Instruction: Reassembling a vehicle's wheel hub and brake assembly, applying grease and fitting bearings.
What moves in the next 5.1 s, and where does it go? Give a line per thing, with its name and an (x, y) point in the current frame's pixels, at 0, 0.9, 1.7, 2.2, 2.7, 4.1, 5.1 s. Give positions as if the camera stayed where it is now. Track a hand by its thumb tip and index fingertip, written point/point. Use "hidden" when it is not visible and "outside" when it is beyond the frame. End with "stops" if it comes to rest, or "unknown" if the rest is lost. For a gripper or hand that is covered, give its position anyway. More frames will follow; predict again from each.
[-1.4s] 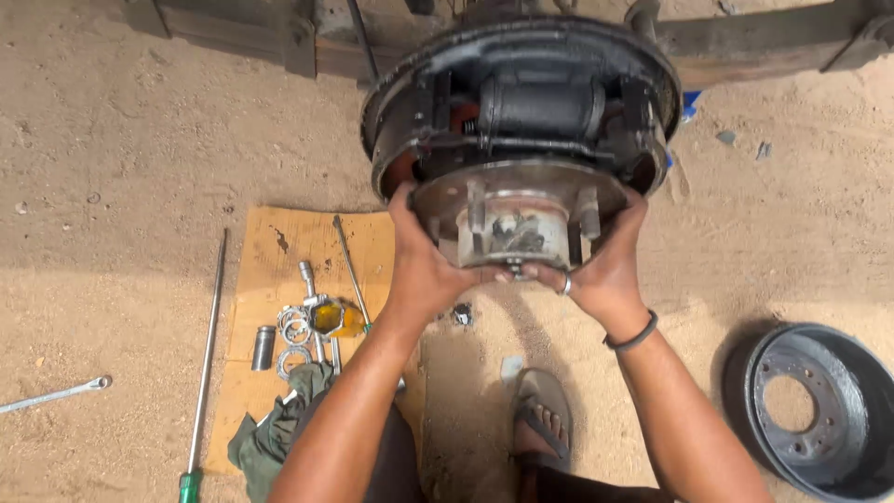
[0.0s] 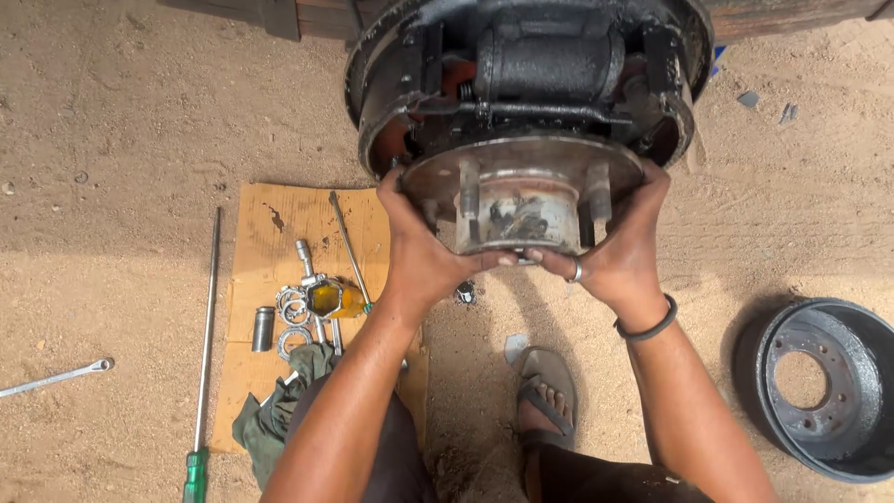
metal wheel hub with studs: (521, 200) (517, 217) (516, 233) (521, 232) (523, 232) (525, 211) (528, 251)
left hand: (516, 261)/(406, 162) (511, 282)/(408, 183) (506, 298)/(406, 197) (514, 302)/(412, 199) (510, 262)/(415, 174) (509, 238)/(414, 169) (512, 275)/(407, 187)
right hand: (530, 254)/(630, 155) (527, 277)/(628, 180) (528, 293)/(629, 202) (529, 292)/(630, 191) (530, 263)/(628, 161) (555, 245)/(631, 153) (534, 301)/(631, 205)

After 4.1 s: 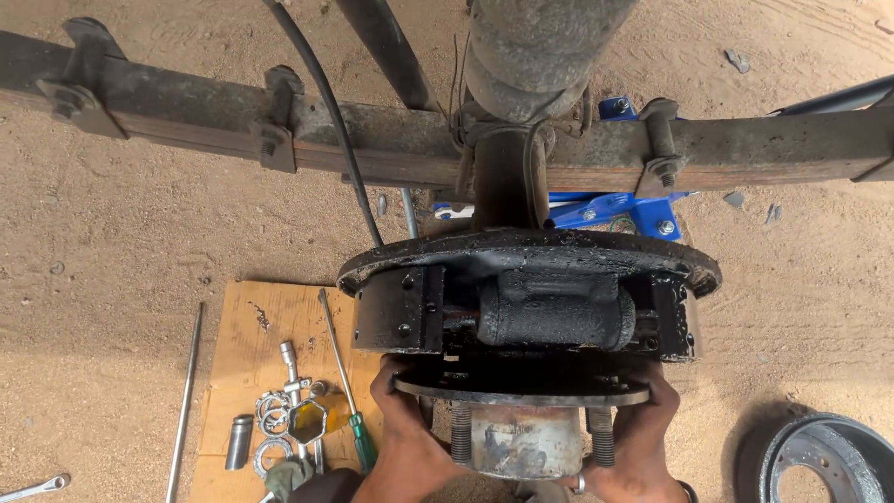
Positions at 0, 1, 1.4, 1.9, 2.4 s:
metal wheel hub with studs: (522, 422) (526, 483) (518, 464) (522, 469) (524, 435)
left hand: (504, 442)/(404, 362) (507, 498)/(394, 404) outside/(399, 410) (509, 475)/(392, 374) (511, 490)/(408, 385)
right hand: (554, 468)/(637, 366) outside/(639, 445) outside/(639, 432) (523, 483)/(641, 414) outside/(636, 400)

